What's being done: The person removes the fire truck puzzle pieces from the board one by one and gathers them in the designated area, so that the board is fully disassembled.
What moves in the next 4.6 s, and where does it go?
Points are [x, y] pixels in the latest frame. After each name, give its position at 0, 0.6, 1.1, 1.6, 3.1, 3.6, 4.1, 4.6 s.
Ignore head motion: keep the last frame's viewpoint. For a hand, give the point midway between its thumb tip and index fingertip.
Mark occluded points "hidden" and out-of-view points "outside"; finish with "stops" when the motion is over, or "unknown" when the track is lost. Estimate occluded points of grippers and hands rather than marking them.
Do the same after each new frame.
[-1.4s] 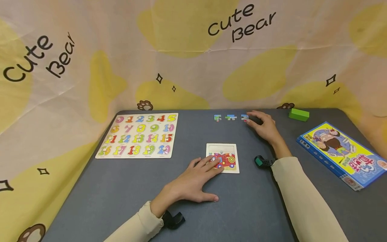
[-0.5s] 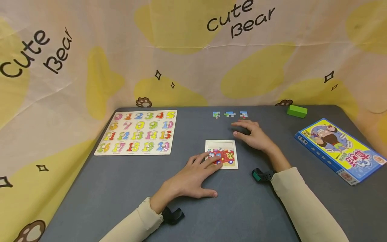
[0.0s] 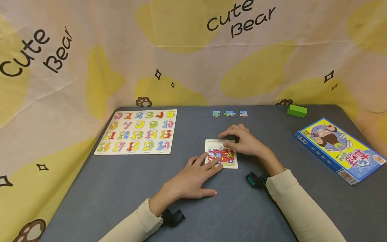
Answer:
right hand: [219, 142] [213, 150] [213, 151] [213, 150] stops

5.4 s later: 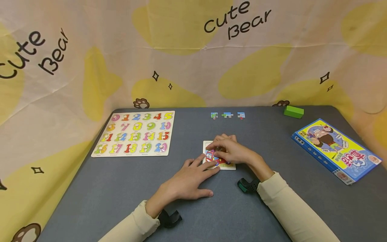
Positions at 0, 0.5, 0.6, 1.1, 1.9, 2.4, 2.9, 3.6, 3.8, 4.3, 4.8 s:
pink and white jigsaw piece with fire truck front: [210, 155] [210, 154] [210, 154] [210, 154] [216, 146] [219, 131] [218, 130] [215, 125] stops
right hand: [208, 153] [208, 152] [208, 153] [207, 152] [213, 143] [217, 128] [217, 129] [214, 124] [214, 123] [221, 131] [221, 145]

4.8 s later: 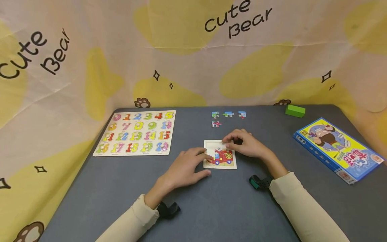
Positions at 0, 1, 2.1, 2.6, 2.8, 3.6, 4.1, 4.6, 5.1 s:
left hand: [210, 166] [206, 156] stops
right hand: [222, 145] [219, 150] [217, 152] [218, 152] [218, 152] [218, 151] [215, 154] [216, 154] [218, 151]

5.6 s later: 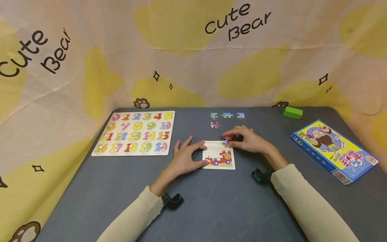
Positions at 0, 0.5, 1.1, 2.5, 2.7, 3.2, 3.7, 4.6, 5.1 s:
red and blue jigsaw piece with fire truck cab: [227, 141] [228, 133] [227, 127] stops
right hand: [223, 141] [225, 131] [224, 126] [229, 124] [229, 124] [230, 135] [225, 151] [223, 155] [223, 156]

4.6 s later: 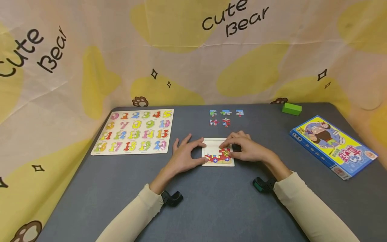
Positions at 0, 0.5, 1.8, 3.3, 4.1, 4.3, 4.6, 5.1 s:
red jigsaw piece with yellow hose reel: [226, 153] [226, 153] [229, 143] [239, 123] stops
right hand: [222, 152] [222, 153] [226, 145] [239, 122] [242, 121] stops

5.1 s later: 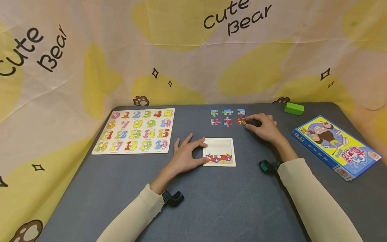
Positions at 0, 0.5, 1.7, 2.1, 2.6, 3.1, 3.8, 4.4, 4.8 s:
red and white jigsaw piece with fire truck bumper: [210, 158] [210, 158] [210, 158] [210, 159] [210, 158] [210, 157] [210, 156] [212, 155] [218, 146]
right hand: [244, 122] [228, 132] [211, 156] [211, 156] [210, 156] [210, 156] [209, 159] [211, 156] [215, 148]

